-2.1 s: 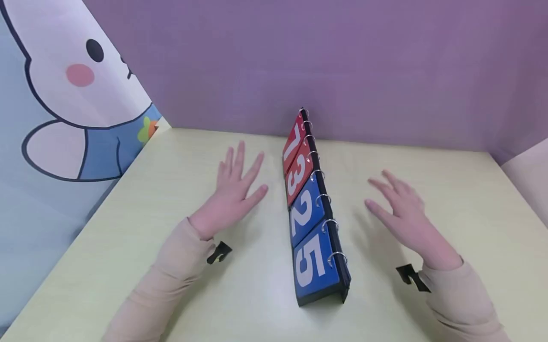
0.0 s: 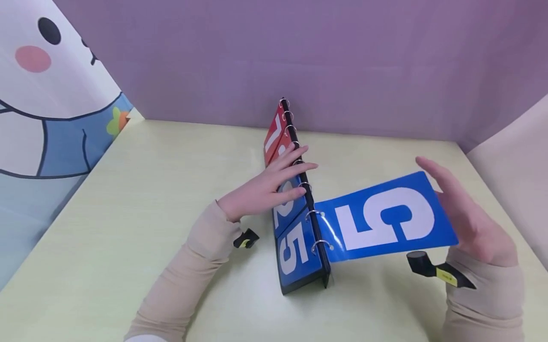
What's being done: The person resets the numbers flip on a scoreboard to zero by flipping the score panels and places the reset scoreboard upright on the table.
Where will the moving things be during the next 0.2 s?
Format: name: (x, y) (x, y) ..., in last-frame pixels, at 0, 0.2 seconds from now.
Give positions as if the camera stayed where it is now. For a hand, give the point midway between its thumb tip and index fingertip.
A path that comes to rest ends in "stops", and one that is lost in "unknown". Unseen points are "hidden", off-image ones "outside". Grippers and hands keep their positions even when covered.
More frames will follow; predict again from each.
right hand: (435, 194) (405, 209)

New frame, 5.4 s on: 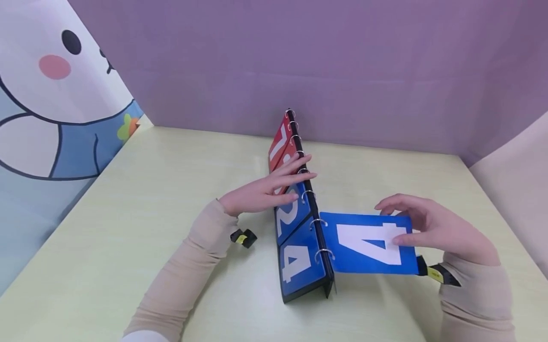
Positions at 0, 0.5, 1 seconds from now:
blue score card printed 4 and 3: (368, 244) (382, 235) (381, 221)
right hand: (382, 223) (413, 206) (431, 201)

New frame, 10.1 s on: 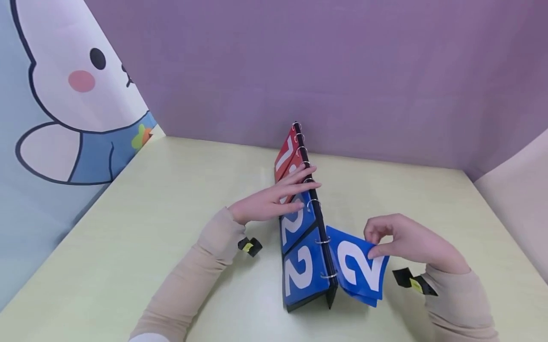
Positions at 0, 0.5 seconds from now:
blue score card printed 2 and 1: (358, 264) (372, 254)
right hand: (367, 252) (384, 232)

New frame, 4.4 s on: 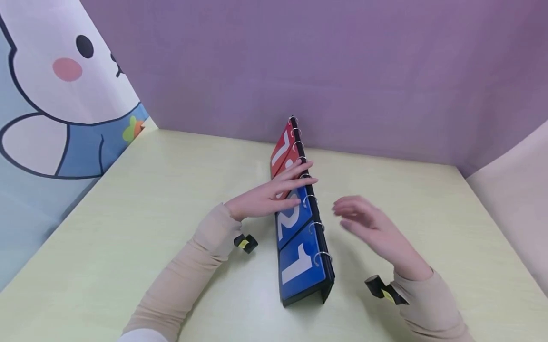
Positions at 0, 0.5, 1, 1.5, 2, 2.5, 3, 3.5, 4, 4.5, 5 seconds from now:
blue score card printed 1 and 0: hidden hidden (349, 256) (348, 255) (372, 243) (383, 235) (371, 219) (352, 208) (294, 224) (263, 255) (273, 266)
right hand: (336, 216) (318, 249) (355, 249) (358, 251) (392, 219) (438, 226) (406, 218) (346, 226) (311, 264) (299, 281) (305, 294)

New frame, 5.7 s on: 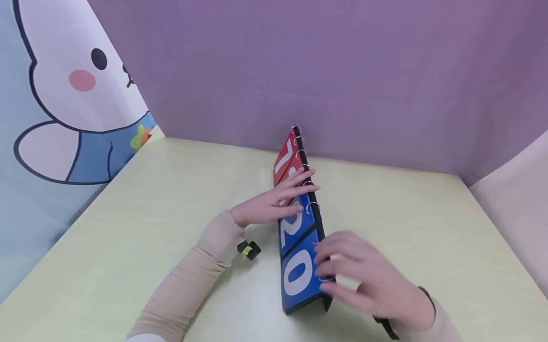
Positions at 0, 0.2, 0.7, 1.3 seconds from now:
left hand: (310, 199) (311, 198) (311, 197) (306, 157)
right hand: (317, 280) (339, 218) (319, 199) (321, 207)

